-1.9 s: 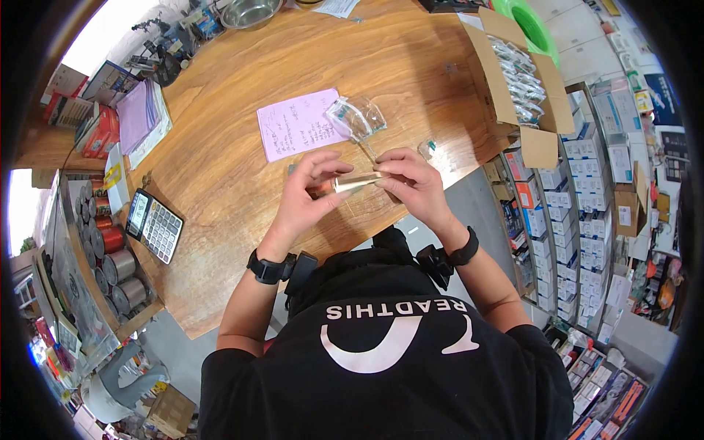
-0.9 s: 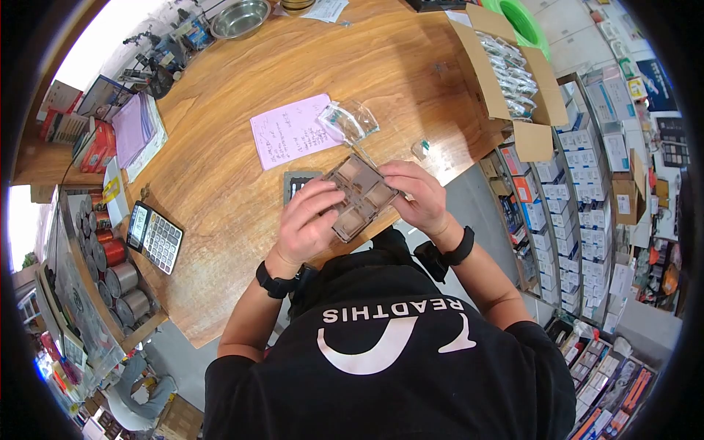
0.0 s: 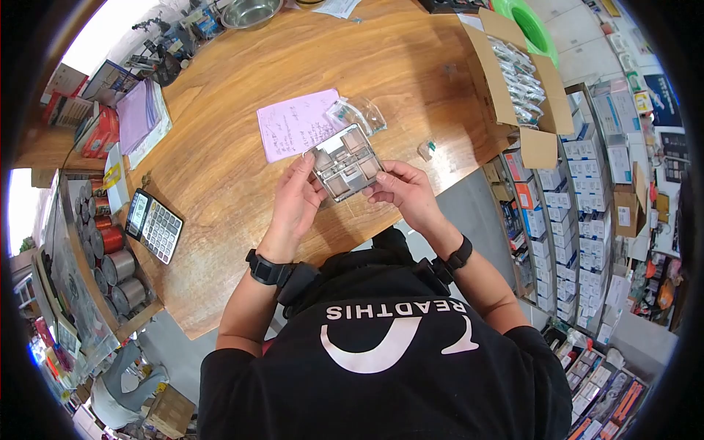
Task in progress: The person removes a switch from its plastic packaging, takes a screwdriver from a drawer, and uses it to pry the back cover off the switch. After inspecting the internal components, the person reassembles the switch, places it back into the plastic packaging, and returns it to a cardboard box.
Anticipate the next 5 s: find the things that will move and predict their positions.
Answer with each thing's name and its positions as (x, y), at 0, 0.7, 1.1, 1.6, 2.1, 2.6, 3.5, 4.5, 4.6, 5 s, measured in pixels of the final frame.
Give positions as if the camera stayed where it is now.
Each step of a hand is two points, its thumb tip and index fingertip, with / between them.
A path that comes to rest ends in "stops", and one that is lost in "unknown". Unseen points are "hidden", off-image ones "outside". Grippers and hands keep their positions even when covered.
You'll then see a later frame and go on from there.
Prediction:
gold three-rocker switch faceplate: (347, 163) (348, 172) (343, 171) (329, 181) (342, 193) (343, 196) (346, 201) (347, 212) (347, 212) (363, 205)
dark grey switch base: (304, 179) (304, 179) (304, 179) (304, 179) (304, 179) (306, 185) (315, 192) (341, 194) (345, 194) (375, 182)
left hand: (308, 155)/(324, 147) (313, 152)/(330, 149) (307, 146)/(330, 144) (302, 149)/(341, 137) (309, 177)/(341, 173) (304, 188)/(284, 174) (309, 181)/(321, 170) (336, 221)/(340, 196) (340, 223)/(339, 196) (352, 208)/(357, 186)
right hand: (382, 175)/(373, 168) (379, 155)/(360, 153) (376, 157)/(357, 161) (353, 184)/(354, 155) (362, 222)/(356, 168) unknown

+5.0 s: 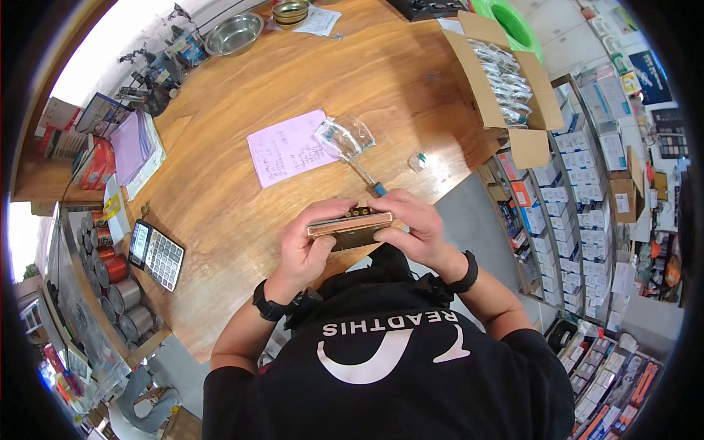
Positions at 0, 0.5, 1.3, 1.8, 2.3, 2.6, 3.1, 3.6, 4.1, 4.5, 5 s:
gold three-rocker switch faceplate: (351, 230) (370, 228) (383, 212) (512, 189) (532, 209) (517, 234) (486, 198) (484, 171) (472, 180) (471, 164) (466, 138)
dark grey switch base: (355, 213) (375, 213) (382, 187) (509, 175) (530, 213) (520, 204) (500, 187) (474, 166) (479, 152) (479, 145) hidden
left hand: (339, 235)/(344, 211) (364, 240)/(363, 213) (353, 194)/(368, 183) (498, 201)/(497, 179) (531, 232)/(529, 207) (524, 234)/(517, 202) (466, 168)/(486, 155) (487, 168)/(489, 140) (463, 193)/(468, 143) (449, 170)/(443, 146) (422, 129)/(422, 129)
right hand: (376, 238)/(372, 204) (395, 234)/(394, 205) (408, 207)/(408, 196) (526, 192)/(525, 174) (540, 204)/(532, 179) (532, 220)/(522, 195) (483, 228)/(502, 177) (476, 206)/(495, 159) (490, 176)/(487, 145) (488, 176)/(491, 147) (497, 122)/(485, 120)

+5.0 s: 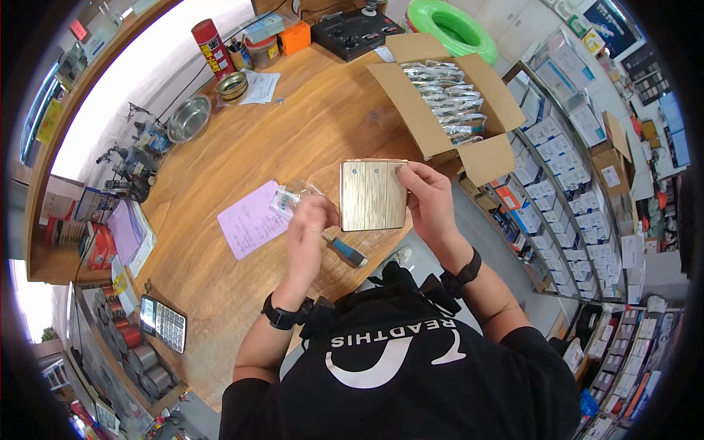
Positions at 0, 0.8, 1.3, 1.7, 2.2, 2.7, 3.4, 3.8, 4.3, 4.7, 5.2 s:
gold three-rocker switch faceplate: (373, 195) (347, 183) (361, 210) (348, 212) (355, 218) (350, 216) (362, 224) (362, 222) (368, 229) (365, 224) (360, 222)
left hand: (319, 204)/(324, 202) (324, 203)/(334, 221) (346, 225)/(346, 208) (349, 233)/(334, 190) (360, 247)/(340, 196) (345, 237)/(331, 194) (357, 251)/(346, 204) (357, 250)/(348, 200) (364, 257)/(355, 204) (360, 251)/(353, 202) (366, 249)/(346, 199)
right hand: (404, 167)/(392, 168) (375, 197)/(379, 220) (391, 187)/(381, 189) (378, 233)/(372, 199) (382, 220)/(381, 195) (364, 239)/(369, 192) (370, 211)/(378, 177) (368, 219)/(383, 173) (366, 211)/(376, 191) (390, 194)/(383, 178) (394, 198)/(385, 186)

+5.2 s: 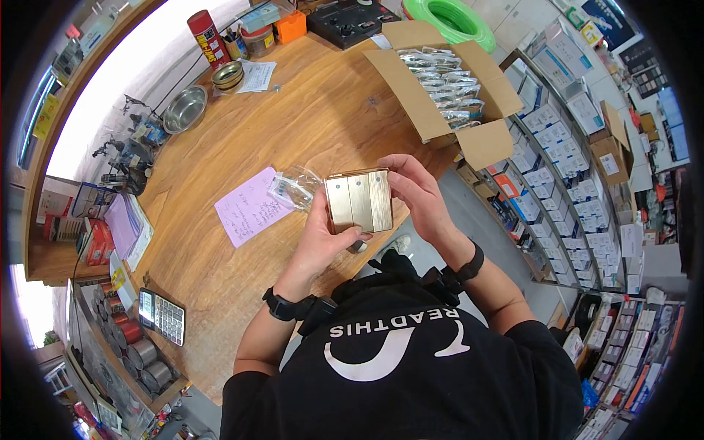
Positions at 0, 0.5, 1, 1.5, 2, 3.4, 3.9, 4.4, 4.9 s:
gold three-rocker switch faceplate: (359, 201) (349, 203) (370, 249) (360, 258) (412, 213) (372, 177) (372, 177) (372, 177) (366, 180)
clear plastic bag with teal print: (295, 188) (295, 188) (295, 188) (295, 188) (295, 188) (292, 178) (309, 178) (265, 229) (264, 228)
small clear and teal plastic piece: hidden hidden (367, 191) (367, 191) (375, 185) hidden (370, 215) stops
left hand: (365, 229)/(344, 179) (360, 227)/(315, 169) (362, 232)/(371, 228) (353, 229)/(359, 234) (375, 201)/(379, 188) (258, 181)/(259, 176) (303, 199)/(303, 185) (267, 241)/(265, 236) (271, 239)/(257, 225)
right hand: (393, 176)/(383, 165) (379, 192)/(375, 166) (381, 228)/(380, 227) (372, 238)/(371, 233) (431, 207)/(426, 209) (390, 171)/(400, 159) (328, 176)/(326, 175) (388, 201)/(390, 197) (375, 187)/(378, 187)

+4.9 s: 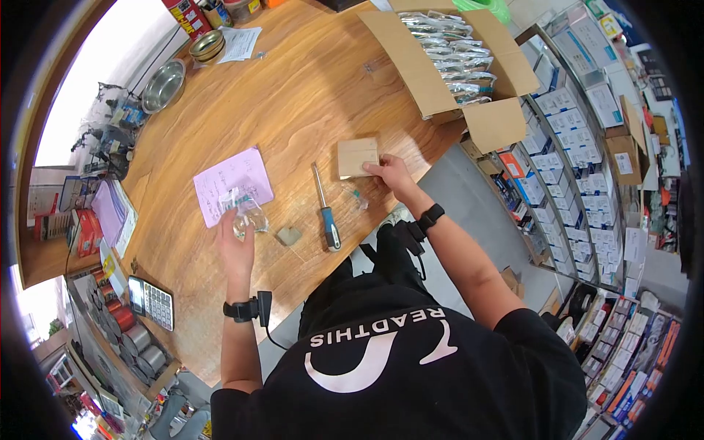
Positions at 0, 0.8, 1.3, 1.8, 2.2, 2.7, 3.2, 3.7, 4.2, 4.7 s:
gold three-rocker switch faceplate: (357, 157) (308, 209) (309, 220) (329, 188) (327, 187) (293, 192) (329, 197) (337, 193) (333, 211) (360, 265)
clear plastic bag with teal print: (243, 212) (241, 213) (241, 213) (241, 213) (231, 216) (266, 207) (313, 171) (312, 177) (313, 206) (356, 262)
small clear packet of screws: (370, 68) (367, 68) (357, 114) (344, 130) stops
left hand: (250, 226)/(235, 211) (283, 210)/(291, 201) (285, 221)/(293, 213) (299, 189)/(307, 184) (237, 215)/(226, 210) (265, 198)/(260, 199) (305, 177)/(302, 180) (334, 204)/(330, 201) (308, 213)/(296, 196) (331, 249)/(344, 244)
right hand: (367, 166)/(371, 165) (363, 88)/(368, 73) (362, 106)/(359, 108) (352, 169)/(350, 175) (351, 171)/(352, 178) (322, 191)/(323, 187) (348, 198)/(355, 192) (352, 190)/(357, 183) (349, 206)/(353, 198) (387, 245)/(386, 235)

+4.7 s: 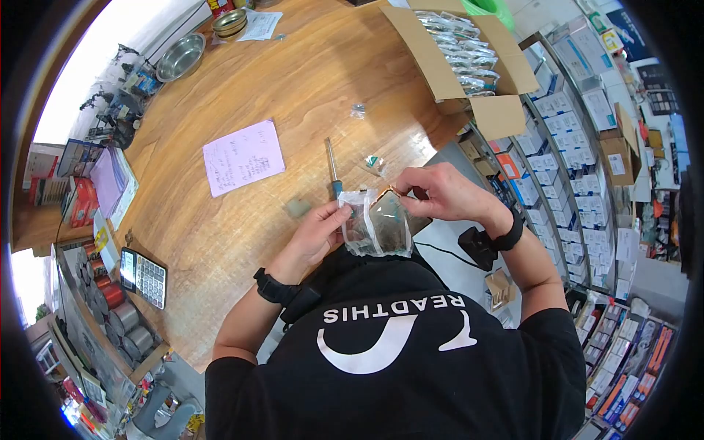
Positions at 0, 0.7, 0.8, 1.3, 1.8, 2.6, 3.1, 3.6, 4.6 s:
gold three-rocker switch faceplate: (382, 221) (380, 241) (380, 239) (368, 187) (387, 180) (368, 180) (343, 203) (347, 254) (377, 221)
dark grey switch base: hidden hidden hidden (374, 176) (386, 171) (367, 177) (351, 182) (357, 237) (380, 203)
clear plastic bag with teal print: (374, 223) (367, 241) (368, 239) (365, 179) (376, 173) (361, 184) (352, 181) (354, 232) (377, 201)
left hand: (349, 210)/(361, 207) (359, 223)/(369, 222) (361, 224)/(367, 222) (368, 196)/(370, 189) (361, 177)/(362, 172) (339, 164)/(355, 156) (308, 153)/(354, 142) (340, 209)/(350, 190) (352, 188)/(356, 179)
right hand: (409, 202)/(408, 193) (401, 243)/(402, 230) (403, 239)/(404, 228) (395, 205)/(395, 196) (393, 185)/(391, 175) (383, 174)/(392, 168) (369, 206)/(370, 170) (386, 243)/(383, 224) (411, 196)/(411, 193)

